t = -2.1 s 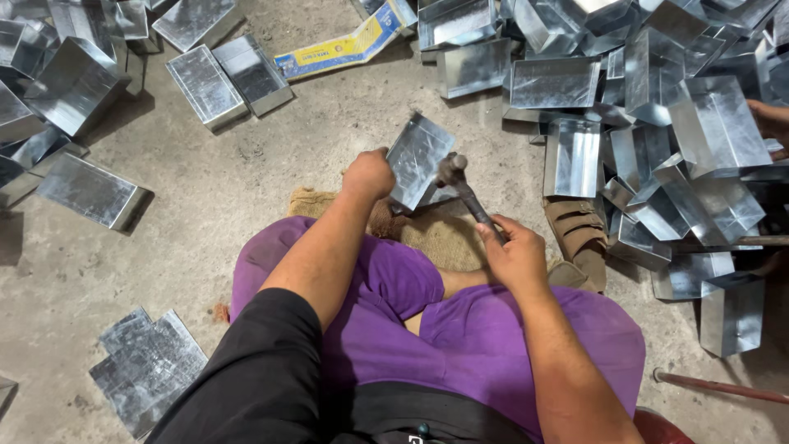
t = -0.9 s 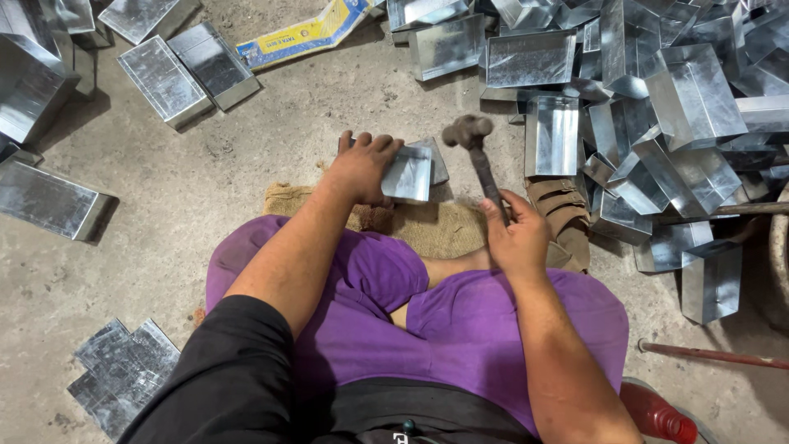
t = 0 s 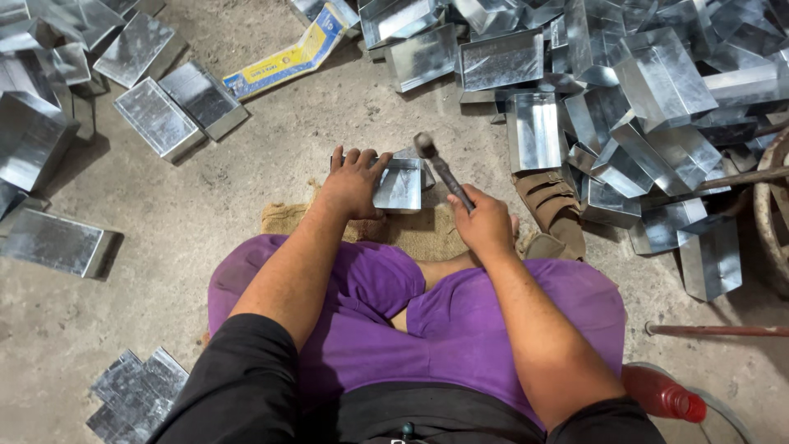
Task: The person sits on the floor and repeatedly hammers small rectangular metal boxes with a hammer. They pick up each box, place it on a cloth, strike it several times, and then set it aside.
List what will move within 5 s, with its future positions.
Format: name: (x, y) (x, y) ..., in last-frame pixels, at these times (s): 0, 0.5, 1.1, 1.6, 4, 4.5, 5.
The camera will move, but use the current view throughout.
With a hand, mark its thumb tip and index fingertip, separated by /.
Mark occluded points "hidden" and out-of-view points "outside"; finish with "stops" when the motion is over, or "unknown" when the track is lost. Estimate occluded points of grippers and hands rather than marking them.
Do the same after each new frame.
ball-peen hammer: (446, 175) (440, 202) (443, 209) (454, 198) hidden hidden hidden
open rectangular metal box: hidden hidden hidden hidden hidden (35, 169) (69, 186)
shallow metal tray: hidden hidden hidden hidden hidden (32, 226) (153, 311)
shallow metal tray: hidden hidden hidden hidden outside (27, 266) (84, 293)
shallow metal tray: hidden hidden hidden hidden hidden (95, 215) (164, 260)
left hand: (379, 220)/(388, 151) (381, 225)/(379, 145) (569, 161)/(613, 63) (263, 254)/(258, 240) (72, 215)/(23, 187) (178, 251)/(143, 240) (143, 173)/(96, 156)
right hand: (450, 196)/(451, 193) (436, 215)/(442, 211) (436, 226)/(444, 218) (461, 223)/(461, 217) unknown

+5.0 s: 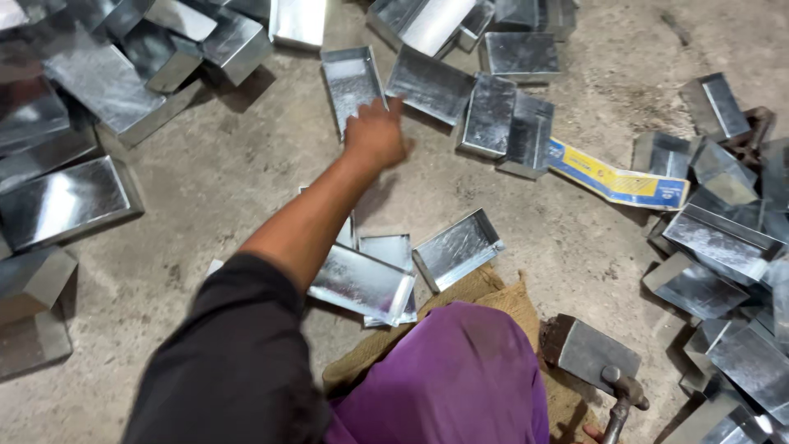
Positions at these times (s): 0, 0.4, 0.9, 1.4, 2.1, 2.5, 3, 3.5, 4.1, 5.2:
ball-peen hammer: hidden (612, 427) (589, 431) (578, 425) (566, 417) (558, 394) (569, 423) outside (588, 427) (580, 423)
open rectangular metal box: (529, 136) (529, 136) (529, 136) (529, 136) (529, 136) (564, 207) (525, 274) (535, 328) (545, 336) (539, 343)
open rectangular metal box: (429, 86) (429, 82) (419, 95) (422, 250) (372, 210) stops
open rectangular metal box: (353, 89) (353, 89) (335, 91) (336, 196) stops
left hand: (412, 147)/(401, 100) (398, 100)/(398, 104) (393, 107)/(392, 106) (391, 257)/(385, 239) (498, 150)/(498, 143) (569, 174)/(568, 175) (512, 233)/(517, 240) (541, 378)/(578, 338) (509, 348)/(573, 303) (547, 317)/(559, 311)

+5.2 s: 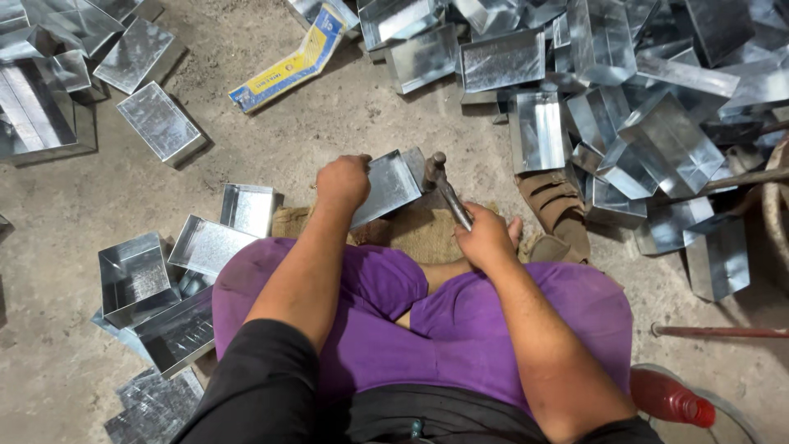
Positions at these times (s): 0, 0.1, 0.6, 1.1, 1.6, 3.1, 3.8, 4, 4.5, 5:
ball-peen hammer: (451, 197) (454, 199) (530, 130) (463, 134) (485, 160) (466, 153) (478, 191) (477, 184) (676, 254) (460, 178)
open rectangular metal box: (382, 187) (389, 178) (399, 172) (368, 175) (367, 169) (411, 174) (373, 182) (371, 178) (352, 195) (355, 193)
left hand: (361, 169)/(367, 156) (358, 168)/(367, 148) (373, 174)/(378, 144) (363, 169)/(374, 147) (380, 158)/(384, 155) (384, 173)/(388, 149) (368, 162)/(371, 148) (382, 210)/(363, 143) (355, 180)/(324, 160) (364, 191)/(332, 152)
right hand: (458, 227)/(461, 204) (463, 230)/(469, 201) (506, 189)/(523, 163) (461, 172)/(477, 130) (484, 194)/(502, 173) (465, 195)/(479, 162) (475, 221)/(486, 193) (475, 218)/(486, 189) (677, 236)/(683, 235) (458, 212)/(465, 190)

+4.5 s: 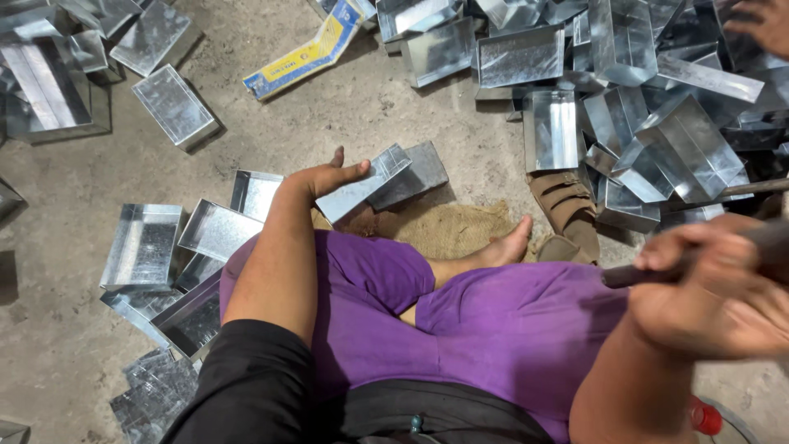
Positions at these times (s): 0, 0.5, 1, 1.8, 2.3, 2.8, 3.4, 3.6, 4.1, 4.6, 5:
ball-peen hammer: (703, 257) (476, 171) (487, 175) (496, 169) (522, 141) (669, 114) (475, 131) (547, 129) (476, 164) (476, 172) (500, 163)
open rectangular metal box: (364, 184) (367, 183) (382, 165) (386, 162) (374, 159) (428, 161) (427, 157) (380, 160) (381, 157) (379, 162) (393, 160)
left hand: (368, 169)/(336, 148) (377, 180)/(345, 140) (399, 166)/(366, 121) (363, 148)/(377, 132) (381, 144)/(385, 141) (398, 163)/(402, 138) (392, 160)/(403, 133) (389, 147)/(402, 139) (385, 149)/(401, 141) (385, 152)/(399, 140) (404, 188)/(386, 129)
right hand: (705, 238)/(712, 237) (472, 205)/(481, 184) (484, 198)/(492, 180) (490, 198)/(504, 178) (502, 187)/(518, 169) (612, 178)/(644, 153) (477, 177)/(488, 145) (533, 185)/(555, 157) (478, 200)/(491, 176) (476, 207)/(485, 184) (495, 199)/(508, 177)

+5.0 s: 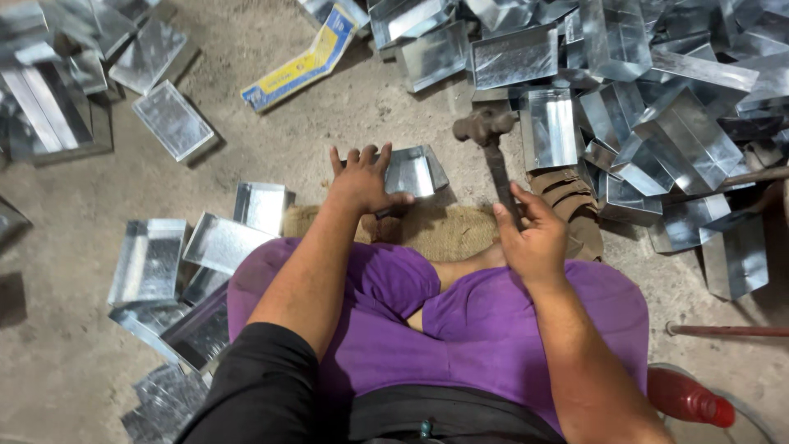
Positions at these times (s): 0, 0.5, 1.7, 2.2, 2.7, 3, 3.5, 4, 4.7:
ball-peen hammer: (499, 173) (463, 194) (461, 185) (445, 194) (453, 189) (460, 196) (465, 179) (420, 203) (424, 212)
open rectangular metal box: (394, 175) (387, 178) (382, 182) (375, 169) (375, 172) (371, 180) (375, 159) stops
left hand: (407, 202)/(386, 145) (381, 217)/(379, 148) (380, 210)/(357, 150) (368, 211)/(363, 144) (374, 210)/(363, 143) (393, 171)/(359, 139) (352, 156)/(346, 149) stops
right hand: (497, 208)/(508, 187) (477, 225)/(482, 204) (470, 217)/(478, 197) (456, 220)/(462, 200) (461, 219)/(467, 201) (467, 223)/(472, 207) (468, 217)/(478, 198) (433, 232)/(438, 213) (436, 233)/(440, 213)

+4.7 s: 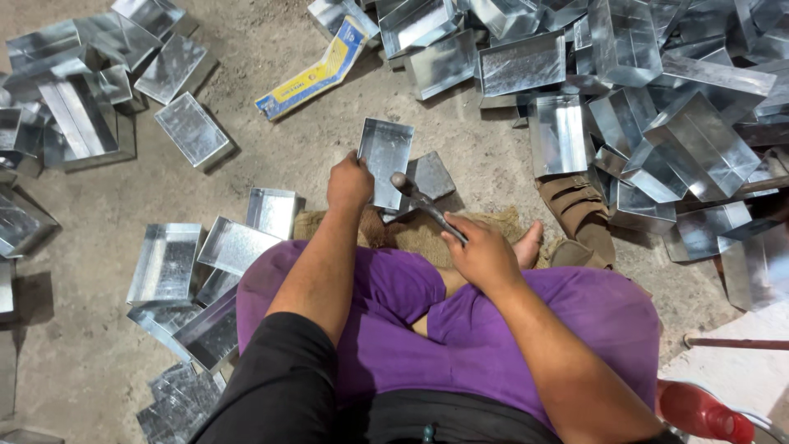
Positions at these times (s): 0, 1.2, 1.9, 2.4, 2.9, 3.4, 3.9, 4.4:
ball-peen hammer: (432, 212) (471, 208) (460, 188) (463, 211) (441, 204) (445, 210) (473, 217) (464, 215)
open rectangular metal box: (382, 164) (390, 173) (379, 181) (382, 188) (653, 117) hidden hidden hidden
open rectangular metal box: (238, 248) (238, 248) (238, 248) (238, 248) (238, 248) (241, 244) (243, 241) (289, 187)
left hand: (363, 159)/(358, 151) (370, 165)/(365, 160) (383, 217)/(385, 147) (380, 222)/(382, 154) (573, 148)/(698, 62) (283, 197)/(257, 173) (247, 248)/(226, 262) (284, 177)/(289, 157)
right hand: (443, 234)/(447, 213) (471, 230)/(479, 217) (466, 221)/(475, 201) (463, 229)/(472, 214) (444, 227)/(452, 209) (441, 233)/(452, 215) (463, 225)/(463, 221) (453, 226)/(458, 226)

